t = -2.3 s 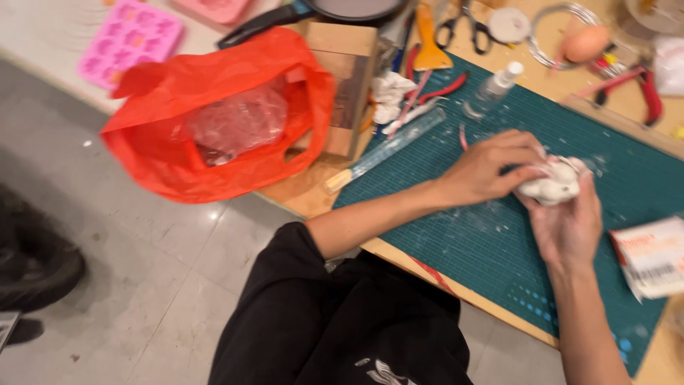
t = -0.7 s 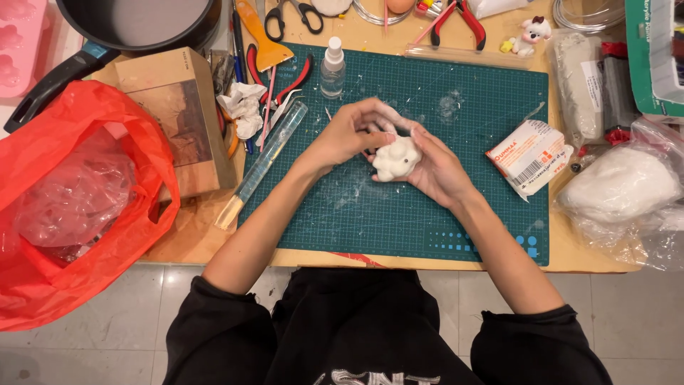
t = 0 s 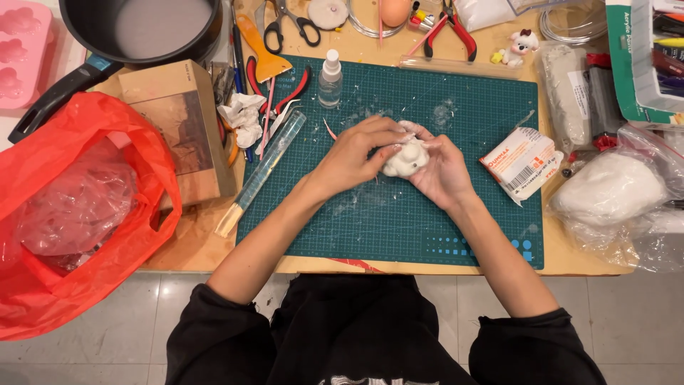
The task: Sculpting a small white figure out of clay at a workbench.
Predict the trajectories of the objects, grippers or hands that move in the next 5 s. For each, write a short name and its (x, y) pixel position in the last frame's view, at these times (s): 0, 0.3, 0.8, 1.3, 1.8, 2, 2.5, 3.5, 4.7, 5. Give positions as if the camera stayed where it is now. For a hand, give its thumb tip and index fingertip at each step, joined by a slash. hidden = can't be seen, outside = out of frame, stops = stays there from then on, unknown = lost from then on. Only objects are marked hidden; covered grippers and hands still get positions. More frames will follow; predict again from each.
white clay figure: (406, 158) (403, 156) (406, 161) (407, 159) (408, 154) (406, 156) (403, 161) (410, 150) (426, 135) (426, 134)
left hand: (395, 151)/(407, 139) (393, 147)/(400, 137) (397, 151)/(405, 141) (398, 151)/(403, 143) (401, 150)/(400, 138) (398, 146)/(402, 139) (394, 136)/(399, 136) (402, 137)/(404, 133) (409, 144)/(417, 127) (404, 139)/(414, 120)
right hand: (426, 136)/(402, 124) (423, 138)/(400, 125) (422, 139)/(401, 128) (420, 142)/(402, 128) (418, 150)/(409, 123) (412, 155)/(409, 124) (406, 162)/(410, 129) (427, 131)/(409, 127) (445, 123)/(436, 116) (446, 122)/(437, 116)

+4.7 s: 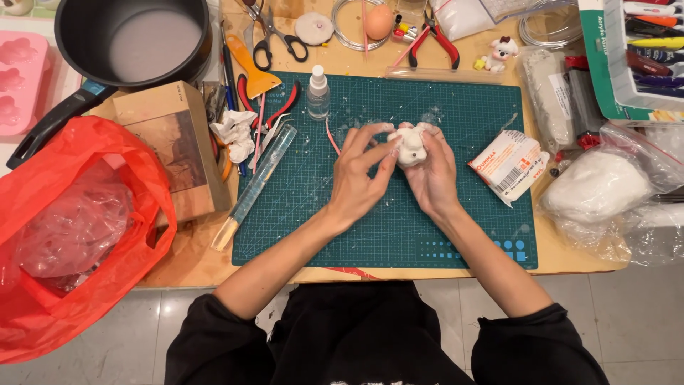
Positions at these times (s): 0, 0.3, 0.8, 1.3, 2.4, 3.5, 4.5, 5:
white clay figure: (409, 147) (409, 146) (409, 146) (397, 161) (387, 158) (395, 143) (388, 137) (392, 136)
left hand: (393, 156)/(399, 139) (388, 151)/(396, 133) (386, 150)/(394, 131) (384, 155)/(388, 147) (370, 153)/(381, 140) (386, 161)/(388, 123) (370, 138)/(379, 113) (369, 135)/(385, 107)
right hand: (427, 134)/(418, 129) (428, 134)/(419, 128) (423, 139)/(422, 130) (415, 133)/(391, 124) (408, 139)/(380, 135) (419, 131)/(388, 125) (416, 145)/(411, 118) (417, 143)/(413, 126)

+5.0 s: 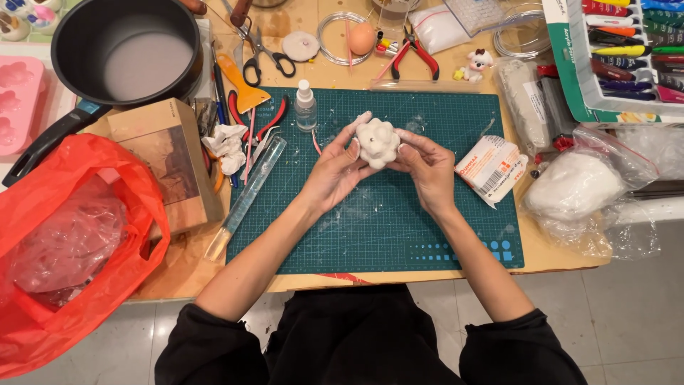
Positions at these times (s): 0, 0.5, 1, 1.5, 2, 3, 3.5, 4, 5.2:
white clay figure: (377, 142) (376, 145) (378, 148) (376, 147) (380, 136) (375, 164) stops
left hand: (354, 141)/(369, 114) (358, 144)/(370, 118) (361, 146)/(371, 120) (365, 147)/(370, 120) (368, 146)/(358, 125) (369, 167)/(376, 156) (370, 170)/(365, 154) (367, 172)/(382, 145) (369, 163)/(362, 155)
right hand: (401, 148)/(397, 132) (403, 147)/(397, 135) (407, 146)/(398, 138) (404, 147)/(398, 138) (410, 129)/(369, 125) (395, 139)/(366, 150) (398, 139)/(367, 150) (398, 141)/(369, 150) (391, 142)/(360, 154)

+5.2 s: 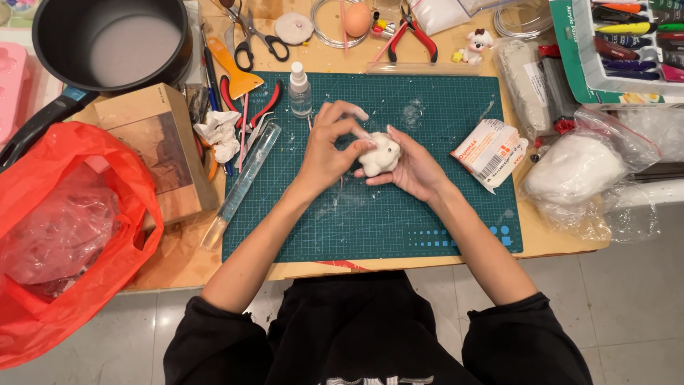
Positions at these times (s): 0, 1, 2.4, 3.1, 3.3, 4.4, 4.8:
white clay figure: (379, 154) (388, 155) (391, 143) (390, 141) (389, 140) (401, 134) (400, 134)
left hand: (372, 149)/(365, 140) (366, 146)/(367, 140) (374, 146)/(376, 130) (368, 144)/(373, 131) (370, 145)/(375, 132) (378, 147)/(384, 135) (370, 147)/(383, 132)
right hand: (395, 127)/(363, 140) (399, 128)/(370, 143) (409, 125)/(385, 129) (409, 127)/(385, 127) (407, 127)/(383, 126) (393, 142)/(398, 118) (385, 144)/(397, 119)

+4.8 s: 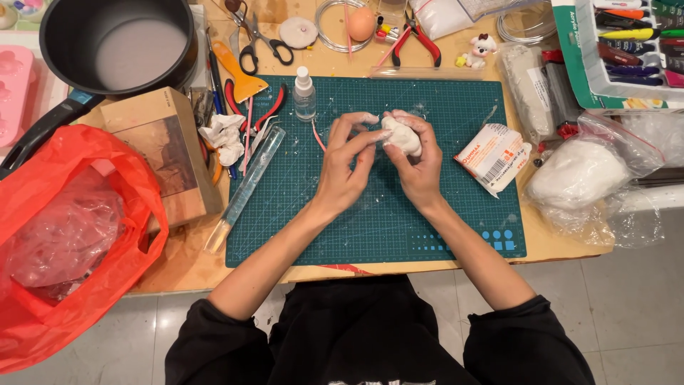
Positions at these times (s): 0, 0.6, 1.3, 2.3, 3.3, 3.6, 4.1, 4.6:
white clay figure: (401, 136) (398, 140) (392, 148) (396, 142) (392, 144) (394, 145) (390, 152) (394, 141)
left hand: (371, 148)/(384, 134) (371, 149)/(384, 137) (364, 141)/(377, 128) (363, 145)/(382, 134) (367, 141)/(377, 134) (368, 147)/(381, 136) (353, 134)/(371, 126) (390, 175)/(389, 123)
right hand: (386, 146)/(398, 121) (380, 150)/(397, 124) (373, 161)/(396, 133) (375, 152)/(397, 126) (377, 156)/(391, 129) (379, 156)/(393, 129) (384, 161)/(397, 126) (422, 128)/(391, 118)

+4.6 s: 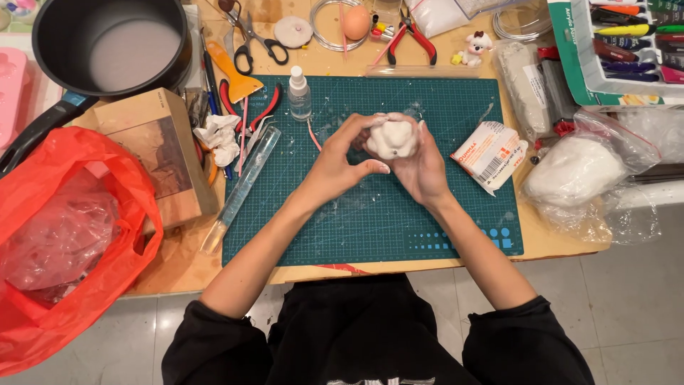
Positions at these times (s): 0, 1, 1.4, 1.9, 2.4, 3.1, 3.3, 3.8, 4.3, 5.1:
white clay figure: (392, 139) (387, 148) (387, 151) (379, 133) (376, 139) (376, 136) (377, 138) (377, 141) (377, 143) (382, 130)
left hand: (388, 174)/(386, 122) (377, 165)/(378, 124) (375, 163)/(380, 130) (375, 155)/(372, 106) (376, 156)/(371, 116) (367, 139)/(370, 115) (370, 141)/(372, 117) (374, 145)/(373, 122) (370, 145)/(371, 122) (380, 146)/(373, 107)
right hand: (420, 125)/(389, 116) (402, 130)/(378, 113) (406, 142)/(388, 112) (409, 124)/(383, 111) (397, 135)/(393, 120) (405, 132)/(394, 112) (402, 134)/(391, 116) (394, 137)/(388, 118) (396, 146)/(387, 120) (403, 127)/(386, 104)

